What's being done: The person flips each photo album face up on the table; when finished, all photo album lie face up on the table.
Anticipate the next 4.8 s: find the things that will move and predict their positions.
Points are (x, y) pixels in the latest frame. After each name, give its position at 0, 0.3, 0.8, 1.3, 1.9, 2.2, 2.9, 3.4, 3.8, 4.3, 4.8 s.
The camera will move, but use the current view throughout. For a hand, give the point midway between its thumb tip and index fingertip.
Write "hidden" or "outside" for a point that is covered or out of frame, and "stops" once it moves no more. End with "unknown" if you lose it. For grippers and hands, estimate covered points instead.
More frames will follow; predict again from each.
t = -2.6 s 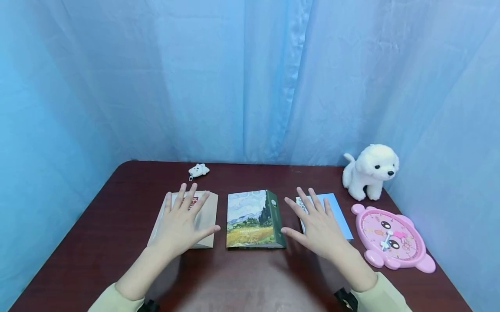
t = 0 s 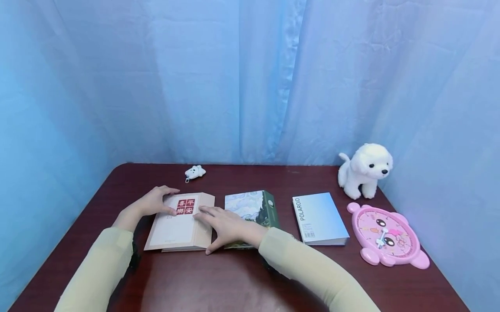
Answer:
beige photo album with red Chinese characters: (180, 221) (181, 221) (181, 220) (182, 219) (183, 220) (183, 217) (192, 203) (197, 197) (200, 197) (197, 199) (190, 196)
left hand: (185, 201) (185, 202) (186, 200) (183, 198) (189, 193) (192, 185) (189, 172) (186, 169) (188, 170) (187, 171) (180, 165)
right hand: (204, 232) (207, 229) (209, 227) (209, 226) (208, 224) (205, 222) (206, 212) (205, 216) (201, 219) (197, 221) (204, 209)

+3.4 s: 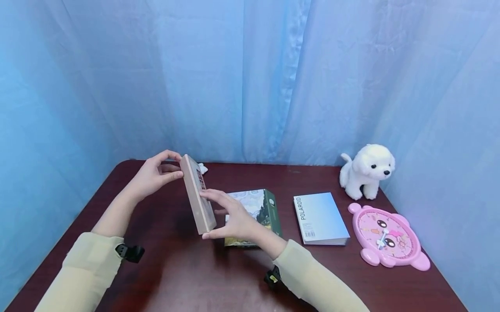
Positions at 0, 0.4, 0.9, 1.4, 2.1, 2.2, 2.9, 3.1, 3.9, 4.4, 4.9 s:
beige photo album with red Chinese characters: (198, 194) (202, 195) (199, 196) (192, 194) (187, 196) (187, 196) (186, 201) (185, 204) (183, 210) (183, 214) (183, 219)
left hand: (188, 167) (190, 167) (189, 168) (182, 163) (179, 164) (179, 165) (176, 173) (175, 177) (176, 183) (179, 191) (181, 197)
right hand: (206, 213) (202, 216) (199, 219) (206, 206) (216, 196) (215, 198) (210, 204) (209, 206) (209, 215) (208, 224) (208, 228)

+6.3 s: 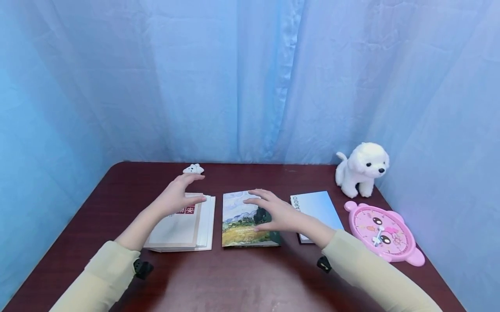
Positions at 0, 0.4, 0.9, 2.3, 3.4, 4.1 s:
green photo album with landscape painting: (250, 218) (250, 218) (250, 218) (250, 218) (249, 211) (255, 199)
left hand: (210, 187) (234, 189) (257, 195) (256, 196) (255, 181) (252, 171)
right hand: (253, 215) (276, 217) (279, 226) (274, 227) (270, 216) (274, 205)

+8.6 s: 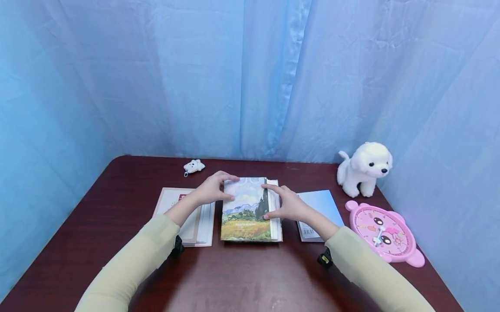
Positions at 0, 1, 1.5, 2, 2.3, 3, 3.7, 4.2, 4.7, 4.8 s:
left hand: (242, 188) (238, 195) (237, 193) (250, 193) (265, 198) (302, 209) (309, 216) (304, 217) (300, 214) (300, 212)
right hand: (266, 200) (263, 211) (266, 209) (284, 205) (297, 202) (334, 204) (337, 210) (331, 208) (332, 199) (331, 199)

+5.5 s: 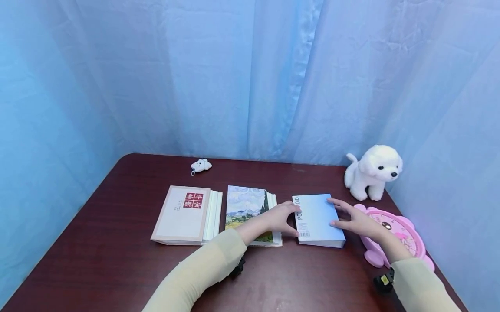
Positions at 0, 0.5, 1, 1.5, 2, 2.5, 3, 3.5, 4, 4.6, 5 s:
blue and white Polaroid photo album: (318, 220) (317, 218) (317, 216) (316, 213) (313, 210) (310, 206) (312, 199) (308, 194) (309, 195) (313, 199) (314, 202)
left hand: (304, 222) (302, 223) (302, 216) (306, 212) (307, 201) (306, 195) (306, 188) (305, 184) (306, 186) (308, 191) (304, 192)
right hand: (332, 211) (329, 210) (332, 206) (332, 202) (329, 197) (323, 196) (322, 195) (322, 194) (321, 193) (329, 189) (329, 189)

